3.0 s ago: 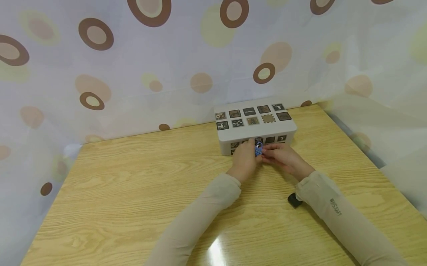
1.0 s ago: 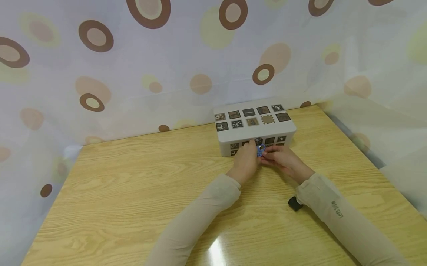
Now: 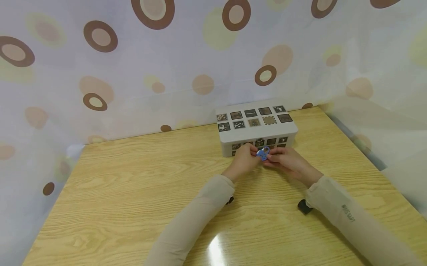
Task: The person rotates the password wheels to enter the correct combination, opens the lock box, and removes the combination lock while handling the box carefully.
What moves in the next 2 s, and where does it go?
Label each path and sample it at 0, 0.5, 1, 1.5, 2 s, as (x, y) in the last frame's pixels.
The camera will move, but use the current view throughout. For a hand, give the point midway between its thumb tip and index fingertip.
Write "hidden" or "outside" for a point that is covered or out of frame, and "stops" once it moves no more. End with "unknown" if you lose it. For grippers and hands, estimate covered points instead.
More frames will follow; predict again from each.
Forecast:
small blue combination padlock: (263, 154) (268, 158) (280, 162) (287, 163) (289, 163)
left hand: (262, 154) (268, 158) (279, 163) (286, 166) (286, 166)
right hand: (269, 156) (274, 155) (285, 157) (292, 158) (295, 158)

